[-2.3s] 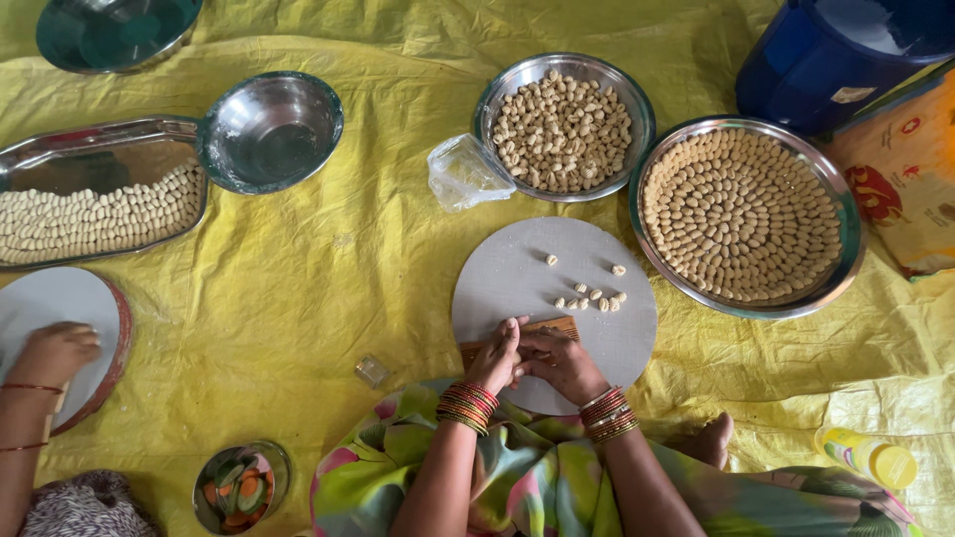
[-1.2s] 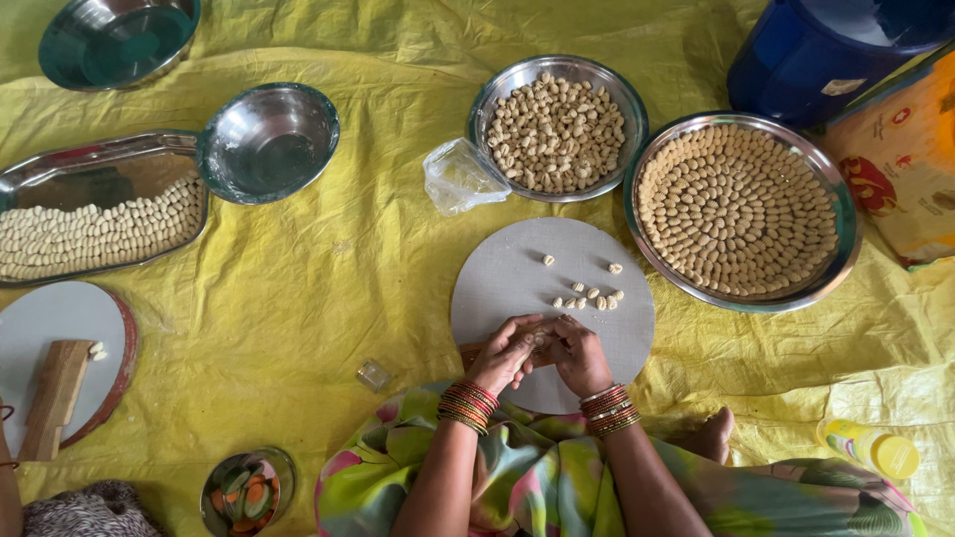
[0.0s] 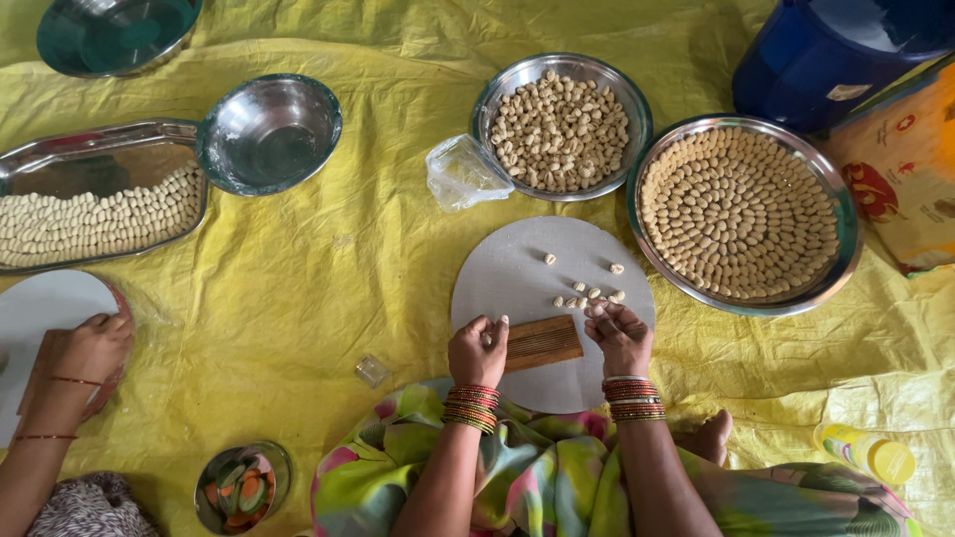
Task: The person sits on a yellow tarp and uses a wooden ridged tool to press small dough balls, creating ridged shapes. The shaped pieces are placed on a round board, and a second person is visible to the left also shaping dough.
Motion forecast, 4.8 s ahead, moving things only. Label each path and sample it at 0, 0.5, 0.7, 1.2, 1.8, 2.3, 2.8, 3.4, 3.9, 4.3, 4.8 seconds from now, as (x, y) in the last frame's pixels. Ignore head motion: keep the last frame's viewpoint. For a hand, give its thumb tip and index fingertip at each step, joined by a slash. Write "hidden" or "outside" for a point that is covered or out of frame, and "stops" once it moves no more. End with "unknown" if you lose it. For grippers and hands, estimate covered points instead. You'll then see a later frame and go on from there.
small dough piece: (597, 310) (589, 309) (595, 309) (604, 308) (536, 341) (538, 344) (547, 342) (560, 341) (573, 339) (583, 334) (596, 324)
left hand: (504, 316)/(494, 340) (510, 320)/(500, 339) (517, 327)/(507, 340) (523, 376)/(502, 324) (505, 369)/(508, 325) (507, 369)/(508, 326) (512, 372)/(509, 327) (513, 374)/(509, 327) (514, 375)/(511, 328) (514, 375)/(510, 327) (527, 348)/(509, 317)
right hand: (600, 307)/(598, 305) (592, 309)/(593, 307) (596, 307)/(593, 307) (605, 306)/(596, 304) (542, 342)/(542, 335) (539, 347)/(549, 334) (551, 344)/(560, 336) (565, 341)/(574, 335) (582, 338)/(583, 335) (588, 329)/(586, 329) (618, 313)/(613, 297)

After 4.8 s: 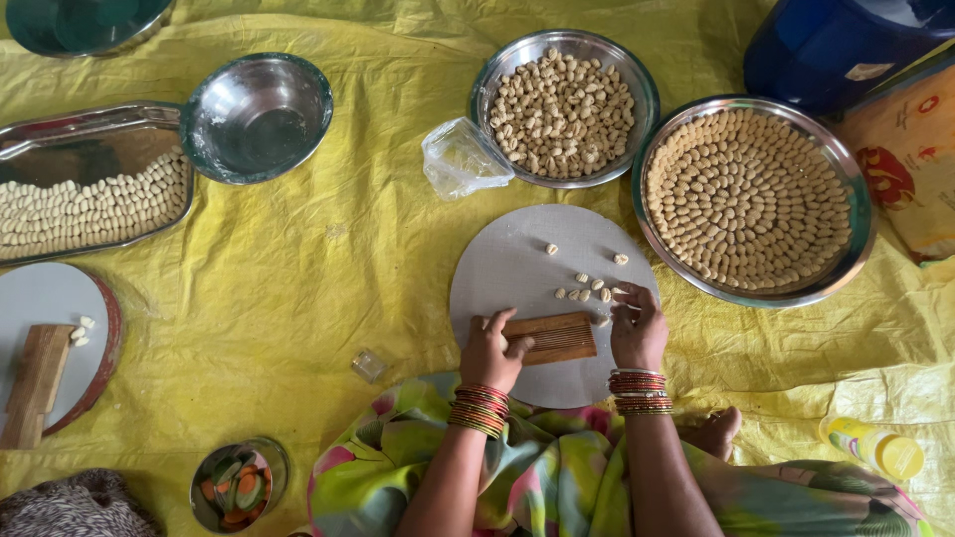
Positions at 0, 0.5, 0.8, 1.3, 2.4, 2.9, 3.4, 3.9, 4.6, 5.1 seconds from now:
left hand: (531, 343)/(512, 310) (523, 316)/(532, 303) (526, 321)/(525, 300) (537, 328)/(537, 305) (523, 313)/(517, 337) (523, 322)/(511, 340) (523, 322)/(511, 340) (523, 324)/(513, 339) (535, 366)/(510, 320) (524, 369)/(509, 320)
right hand: (624, 307)/(620, 289) (533, 358)/(522, 335) (529, 356)/(525, 343) (546, 344)/(536, 333) (599, 299)/(591, 296) (596, 301)/(583, 297) (596, 302)/(589, 298) (592, 302)/(592, 297) (596, 299)/(590, 297) (590, 301)/(578, 303)

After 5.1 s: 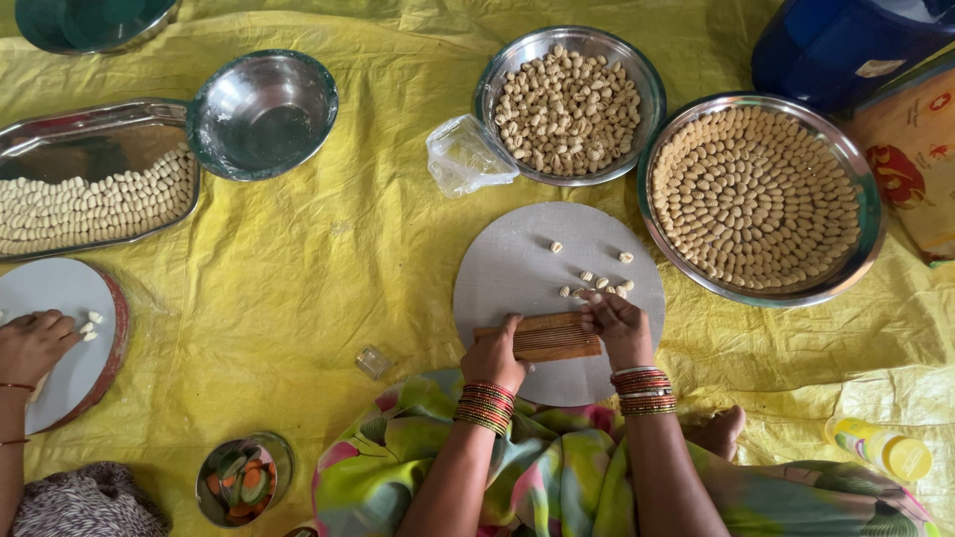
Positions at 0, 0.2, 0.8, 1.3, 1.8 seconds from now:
small dough piece: (594, 298) (574, 310) (548, 339) (553, 337) (558, 335)
right hand: (598, 298)/(585, 300) (580, 311)/(574, 311) (549, 341)/(553, 329) (548, 339)/(557, 329) (559, 338)/(570, 330)

